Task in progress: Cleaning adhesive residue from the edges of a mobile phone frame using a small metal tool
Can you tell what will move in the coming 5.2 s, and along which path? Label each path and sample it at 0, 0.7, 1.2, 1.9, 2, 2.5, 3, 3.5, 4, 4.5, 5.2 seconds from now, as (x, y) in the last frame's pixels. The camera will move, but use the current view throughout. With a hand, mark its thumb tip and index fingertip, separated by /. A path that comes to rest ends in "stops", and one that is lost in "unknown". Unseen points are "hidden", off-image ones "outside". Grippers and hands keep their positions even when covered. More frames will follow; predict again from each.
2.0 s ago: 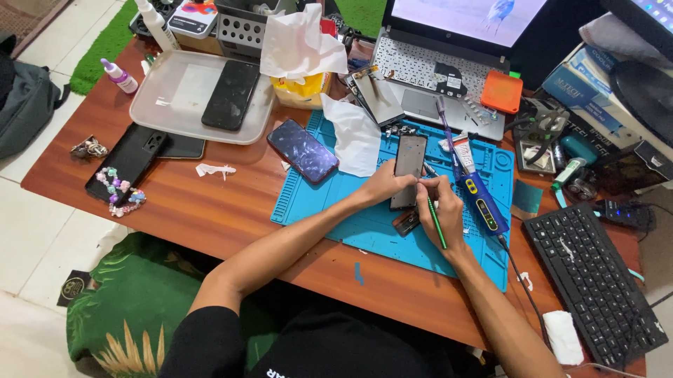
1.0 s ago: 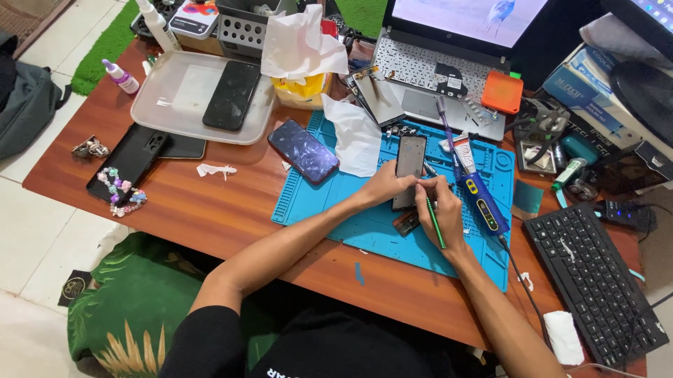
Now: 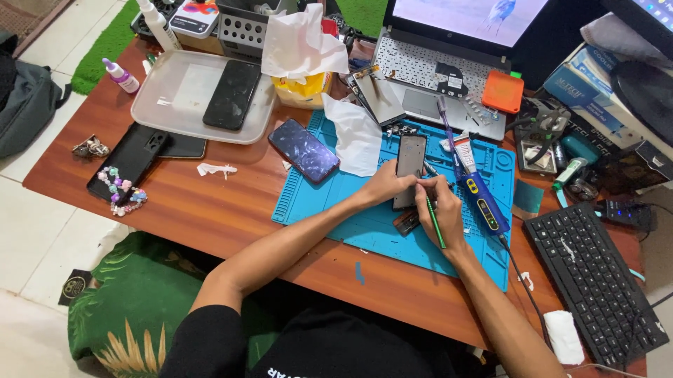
left hand: (419, 174)/(423, 174) (419, 174)/(416, 177) (419, 174)/(414, 177) (418, 175)/(407, 176) stops

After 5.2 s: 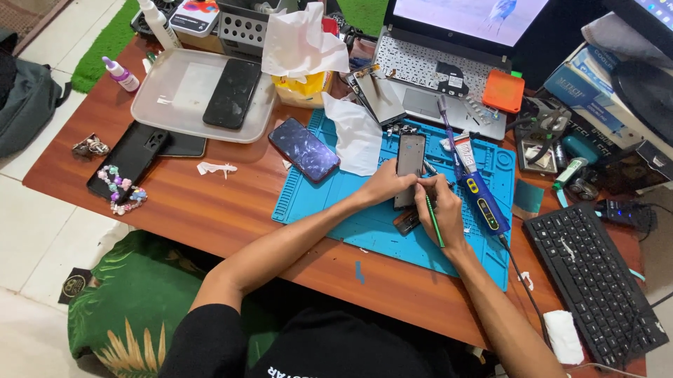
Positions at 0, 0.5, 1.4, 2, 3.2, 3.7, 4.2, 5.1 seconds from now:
left hand: (418, 175)/(408, 178) (420, 174)/(411, 177) (420, 174)/(411, 177) (422, 172)/(408, 179) (420, 172)/(406, 179) (420, 170)/(408, 176) (419, 168)/(411, 175) (422, 168)/(417, 160)

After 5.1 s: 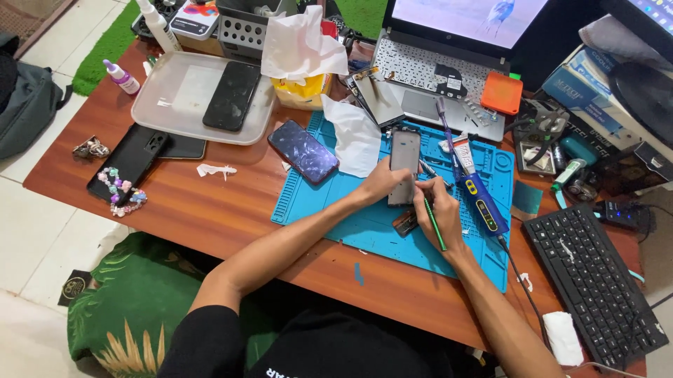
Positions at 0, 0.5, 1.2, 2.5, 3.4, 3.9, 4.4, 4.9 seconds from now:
gray phone frame: (404, 166) (404, 167) (394, 158) (388, 155) (390, 157) (399, 166) stops
left hand: (421, 169)/(416, 162) (421, 172)/(416, 166) (417, 157)/(405, 150) (412, 158)/(410, 154) (419, 155)/(405, 149) (417, 169)/(411, 164) (417, 172)/(416, 168) (421, 173)/(417, 166)

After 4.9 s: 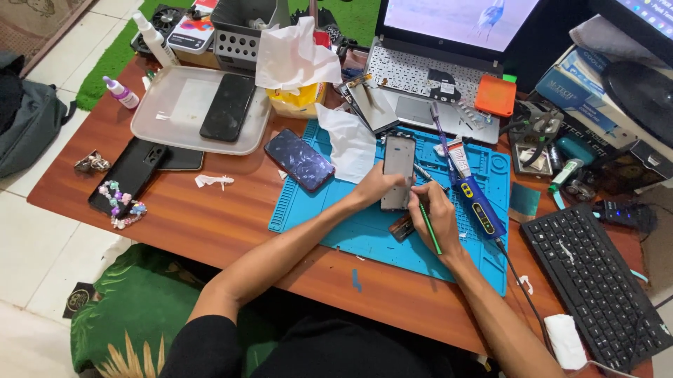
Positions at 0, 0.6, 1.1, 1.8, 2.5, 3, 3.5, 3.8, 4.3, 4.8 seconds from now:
gray phone frame: (397, 171) (398, 173) (395, 166) (383, 158) (393, 166) (399, 171) (395, 165) stops
left hand: (416, 177)/(412, 170) (409, 175)/(408, 180) (411, 169)/(405, 160) (403, 159)/(407, 154) (411, 168)/(406, 161) (416, 177)/(411, 177) (411, 162)/(409, 167) stops
right hand: (414, 192)/(413, 194) (414, 192)/(415, 192) (412, 193)/(411, 194) (407, 194)/(407, 196) (411, 194)/(410, 195) (411, 192)/(412, 190) (410, 195)/(410, 187) (405, 195)/(408, 194) (402, 198)/(398, 191) (408, 196)/(407, 191)

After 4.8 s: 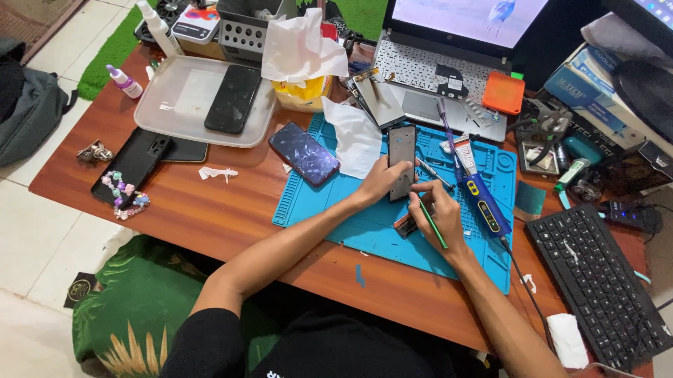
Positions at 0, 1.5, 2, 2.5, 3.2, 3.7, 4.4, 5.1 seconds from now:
left hand: (418, 158)/(417, 165) (416, 159)/(411, 168) (414, 159)/(410, 166) (415, 159)/(411, 168) (418, 164)/(405, 174) (417, 156)/(406, 164) (423, 157)/(406, 155) (420, 162)/(411, 167)

